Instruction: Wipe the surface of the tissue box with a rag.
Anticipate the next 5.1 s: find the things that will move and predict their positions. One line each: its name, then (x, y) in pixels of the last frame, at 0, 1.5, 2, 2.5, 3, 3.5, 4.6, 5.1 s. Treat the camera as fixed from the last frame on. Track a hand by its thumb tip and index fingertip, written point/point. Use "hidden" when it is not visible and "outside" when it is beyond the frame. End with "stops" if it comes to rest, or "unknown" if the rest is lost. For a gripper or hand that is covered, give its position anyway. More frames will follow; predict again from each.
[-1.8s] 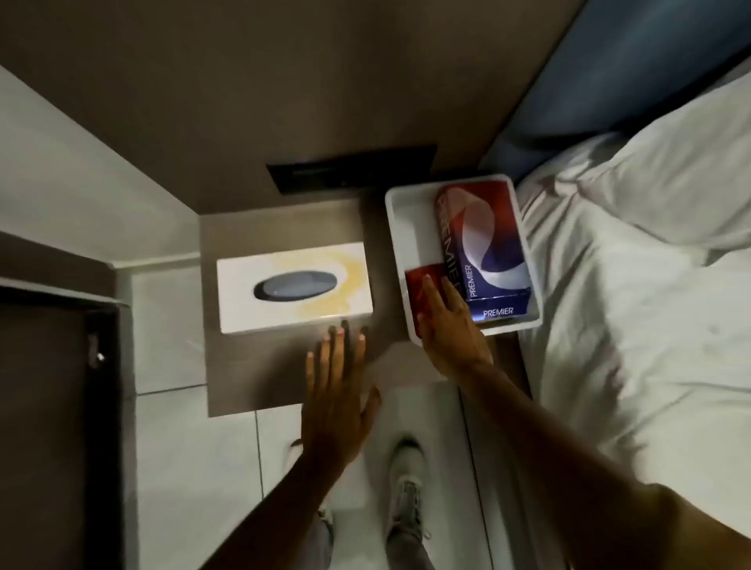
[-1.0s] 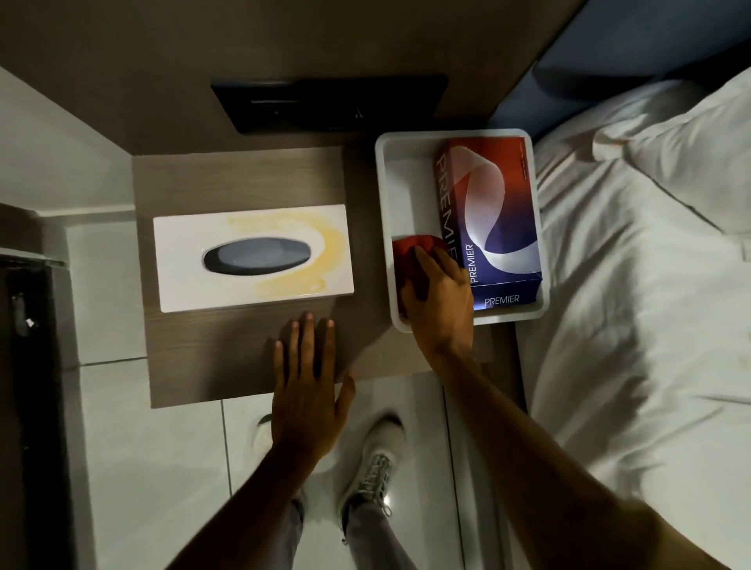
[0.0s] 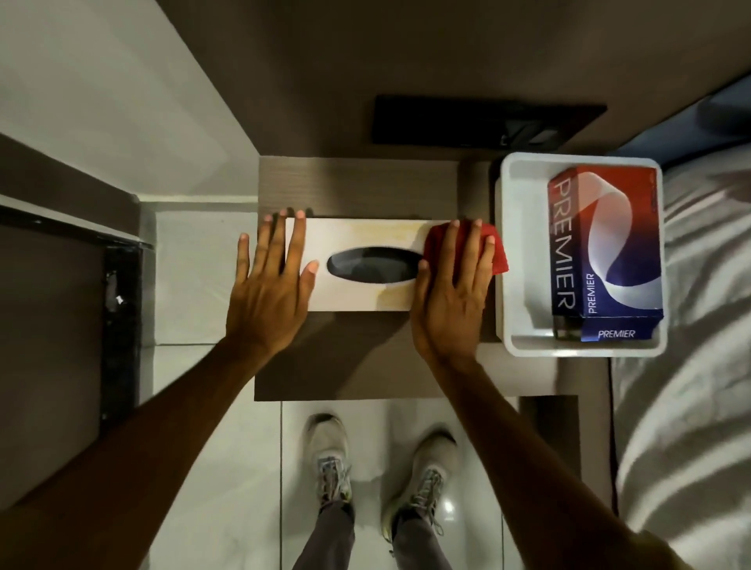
red rag: (465, 249) (413, 276) (432, 277) (441, 253) (362, 226) (377, 234) (422, 231) (405, 253)
right hand: (427, 262)/(461, 227) (390, 312)/(410, 268) (403, 303)/(432, 266) (411, 268)/(441, 237) (337, 259)/(353, 214) (368, 286)/(366, 224) (389, 265)/(418, 217) (391, 306)/(396, 242)

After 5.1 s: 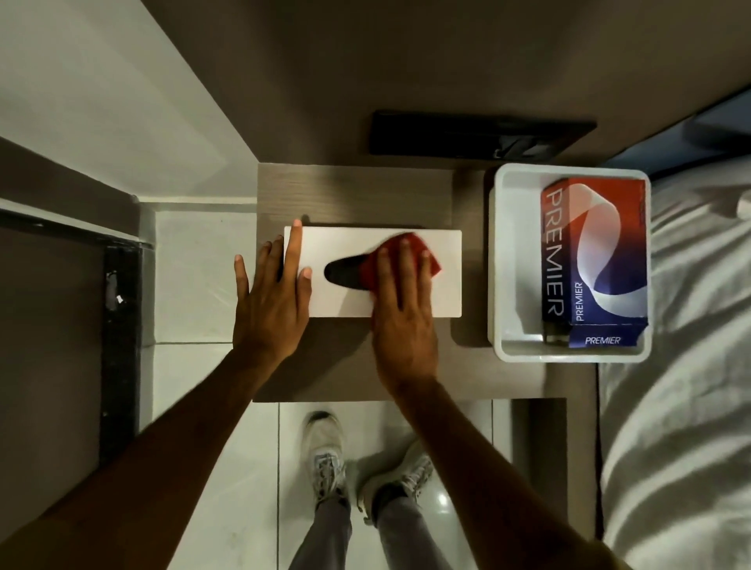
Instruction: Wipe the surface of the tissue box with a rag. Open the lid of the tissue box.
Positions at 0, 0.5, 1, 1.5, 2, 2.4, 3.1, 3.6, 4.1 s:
red rag: (400, 262) (409, 284) (532, 284) (524, 290) (521, 302) stops
left hand: (308, 271)/(293, 231) (311, 271)/(294, 228) (341, 271)/(282, 236) (339, 271)/(281, 237) (332, 265)/(282, 258) (342, 263)/(295, 257) stops
right hand: (385, 312)/(391, 252) (408, 333)/(399, 273) (534, 305)/(567, 282) (516, 316)/(519, 300) (413, 270)/(466, 263) (418, 274)/(456, 273) (415, 264)/(459, 251) (413, 261)/(456, 252) (414, 268)/(453, 261)

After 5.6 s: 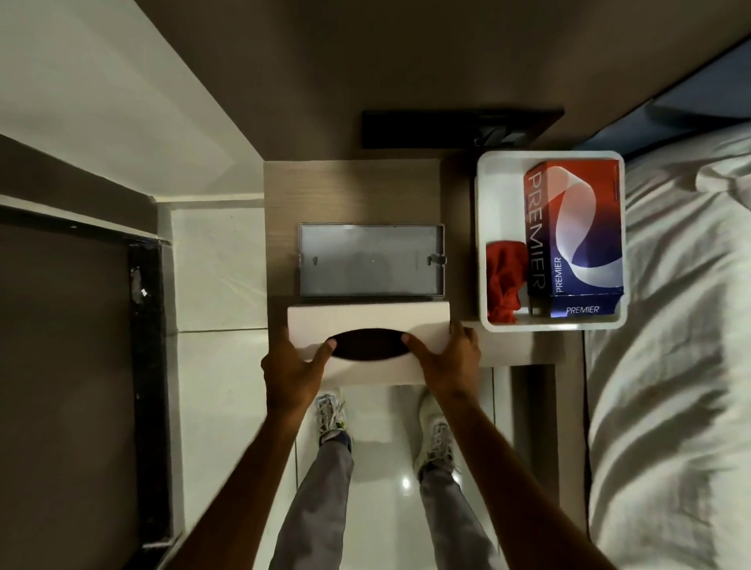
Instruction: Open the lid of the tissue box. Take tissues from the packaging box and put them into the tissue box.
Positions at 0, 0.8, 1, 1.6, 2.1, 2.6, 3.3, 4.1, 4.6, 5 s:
red and blue Premier tissue carton: (574, 236) (574, 236) (574, 232) (593, 227) (627, 239) (634, 237) (641, 246) (575, 231) stops
stack of white tissues: hidden hidden hidden hidden hidden (692, 252) (628, 270) (740, 328) (435, 284) (370, 257)
left hand: (336, 340)/(295, 319) (323, 319)/(297, 309) (381, 327)/(367, 304) (622, 315)/(575, 256) (647, 238)/(655, 184) (647, 243)/(647, 195) (637, 251)/(628, 211) (530, 311)/(522, 292) (342, 258)/(390, 262) (335, 252)/(327, 247)
right hand: (404, 336)/(444, 320) (488, 312)/(517, 286) (545, 288)/(609, 257) (625, 302)/(628, 262) (659, 243)/(698, 187) outside (651, 300)/(631, 265) outside (499, 284)/(491, 259) (418, 261)/(421, 247)

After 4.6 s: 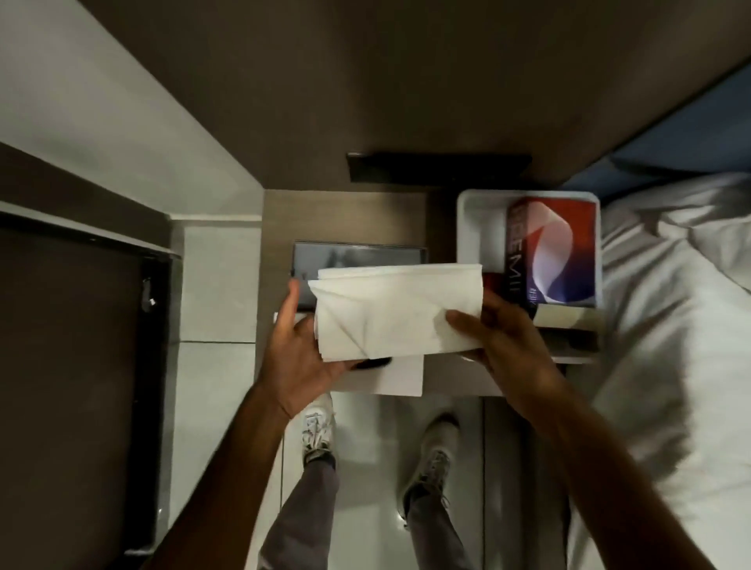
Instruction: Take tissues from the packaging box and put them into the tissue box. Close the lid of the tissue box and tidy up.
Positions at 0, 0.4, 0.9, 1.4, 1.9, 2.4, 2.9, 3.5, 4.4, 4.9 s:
white tissue box lid with oval slot: (358, 368) (358, 368) (358, 368) (351, 355) (353, 356) (356, 356) (355, 277) stops
stack of white tissues: (399, 311) (354, 281) (351, 277) (353, 277) (350, 276) (343, 273) stops
left hand: (310, 283)/(361, 288) (319, 275)/(313, 270) (297, 281)/(291, 260) (317, 348)/(293, 338) (339, 296)/(323, 285) (293, 332)/(284, 322) (314, 271)/(289, 273) stops
right hand: (453, 315)/(451, 291) (396, 288)/(402, 275) (400, 279)/(412, 268) (383, 355)/(424, 345) (387, 355)/(426, 345) (395, 357)/(430, 345) (393, 273)/(436, 270) stops

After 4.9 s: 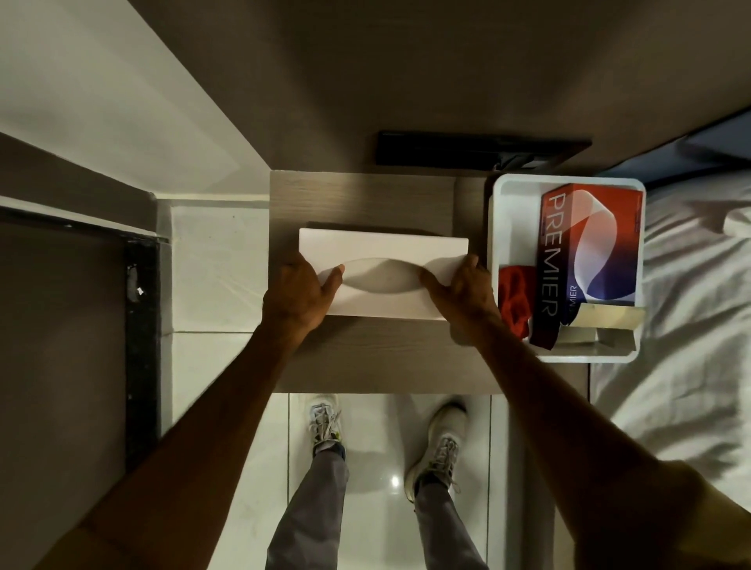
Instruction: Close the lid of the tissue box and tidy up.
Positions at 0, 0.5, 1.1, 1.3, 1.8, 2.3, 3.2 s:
stack of white tissues: (383, 275) (383, 275) (383, 275) (383, 275) (353, 278) (348, 278) (360, 279)
left hand: (342, 269)/(307, 265) (344, 265)/(313, 257) (334, 276)/(299, 243) (333, 278)/(302, 232) stops
right hand: (419, 272)/(463, 259) (420, 267)/(460, 259) (407, 260)/(429, 236) (370, 284)/(373, 268) (372, 269)/(370, 239) (364, 279)/(357, 249) (386, 280)/(393, 264)

